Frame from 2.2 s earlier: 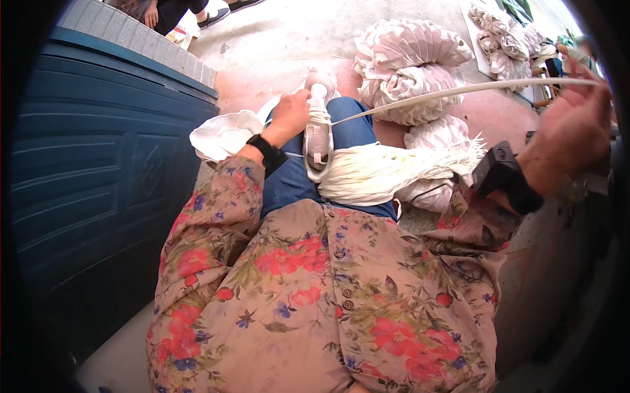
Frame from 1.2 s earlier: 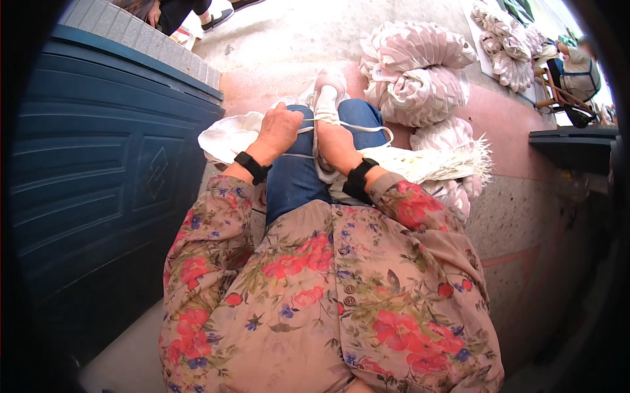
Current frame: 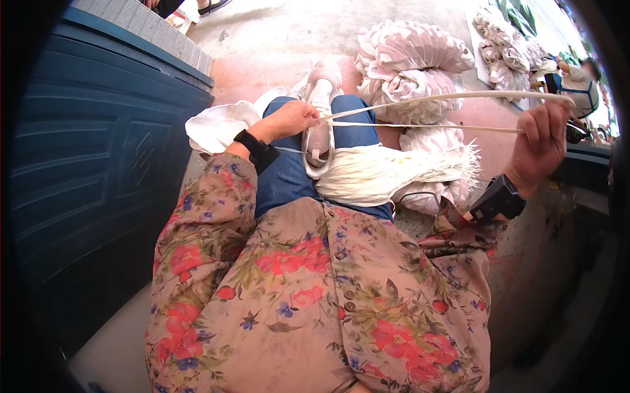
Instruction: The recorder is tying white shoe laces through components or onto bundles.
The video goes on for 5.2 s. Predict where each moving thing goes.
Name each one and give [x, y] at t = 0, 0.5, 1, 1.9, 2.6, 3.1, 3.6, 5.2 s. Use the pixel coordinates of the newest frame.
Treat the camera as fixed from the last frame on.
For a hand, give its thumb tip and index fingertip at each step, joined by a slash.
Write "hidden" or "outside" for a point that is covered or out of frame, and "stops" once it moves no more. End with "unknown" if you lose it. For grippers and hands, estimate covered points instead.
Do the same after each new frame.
white shoelace: [369, 109] [293, 116] [315, 123] [327, 125] [331, 125] [330, 121] [319, 125] [318, 132]
left hand: [317, 121]/[315, 122] [151, 43]/[162, 42] [289, 110]/[290, 114] [316, 129]/[313, 129] [318, 125]/[316, 111] [317, 130]/[316, 112] [314, 130]/[312, 128] [314, 145]/[317, 137]
right hand: [567, 113]/[567, 111] [327, 147]/[333, 154] [315, 149]/[316, 155] [320, 153]/[322, 161] [330, 145]/[330, 151] [342, 118]/[344, 124] [341, 126]/[334, 122] [318, 131]/[317, 123]

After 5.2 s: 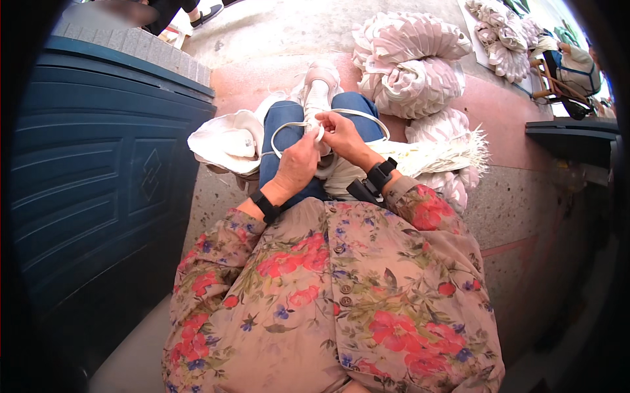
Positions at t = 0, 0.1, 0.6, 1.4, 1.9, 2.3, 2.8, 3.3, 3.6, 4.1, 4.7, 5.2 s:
white shoelace: [319, 130] [316, 128] [317, 127] [320, 125] [319, 125] [316, 124] [322, 125] [319, 124] [327, 126] [336, 113] [355, 105] [334, 124]
left hand: [315, 143]/[317, 135] [303, 135]/[305, 121] [301, 118]/[299, 120] [174, 111]/[176, 109] [293, 129]/[292, 129] [296, 130]/[296, 130] [304, 132]/[303, 130] [302, 135]/[297, 132] [315, 111]/[315, 106] [331, 106]/[330, 87] [343, 107]/[332, 93] [293, 117]/[294, 102]
right hand: [319, 129]/[317, 121] [316, 127]/[315, 123] [318, 124]/[318, 124] [475, 118]/[469, 117] [342, 130]/[344, 132] [340, 131]/[339, 132] [337, 128]/[342, 130] [341, 135]/[343, 130] [341, 134]/[339, 128] [336, 135]/[334, 131] [416, 43]/[421, 42] [513, 55]/[507, 49]

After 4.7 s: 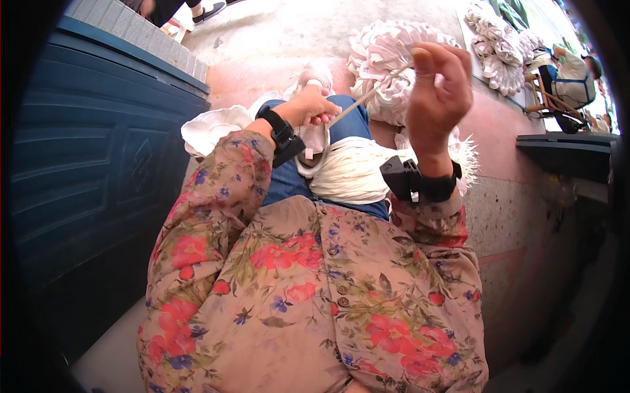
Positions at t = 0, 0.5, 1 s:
white shoelace: [349, 108] [329, 125] [303, 123]
left hand: [337, 110]/[327, 96] [287, 117]/[289, 102] [293, 122]/[293, 114]
right hand: [415, 52]/[420, 52] [507, 69]/[501, 63] [305, 132]/[308, 136]

